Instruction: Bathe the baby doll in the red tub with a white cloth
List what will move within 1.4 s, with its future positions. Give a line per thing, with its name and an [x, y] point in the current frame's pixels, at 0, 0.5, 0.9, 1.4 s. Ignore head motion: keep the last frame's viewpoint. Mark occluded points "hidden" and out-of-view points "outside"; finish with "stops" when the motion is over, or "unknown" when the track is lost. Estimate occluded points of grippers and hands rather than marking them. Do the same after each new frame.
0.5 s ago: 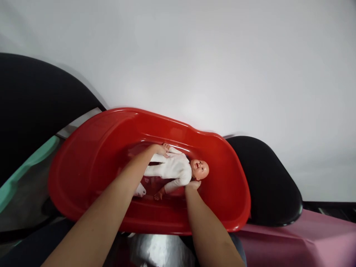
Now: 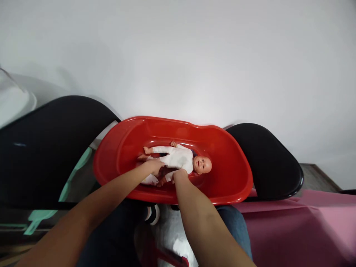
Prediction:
white cloth with yellow print: [163, 173] [174, 160] [194, 154] [204, 150]

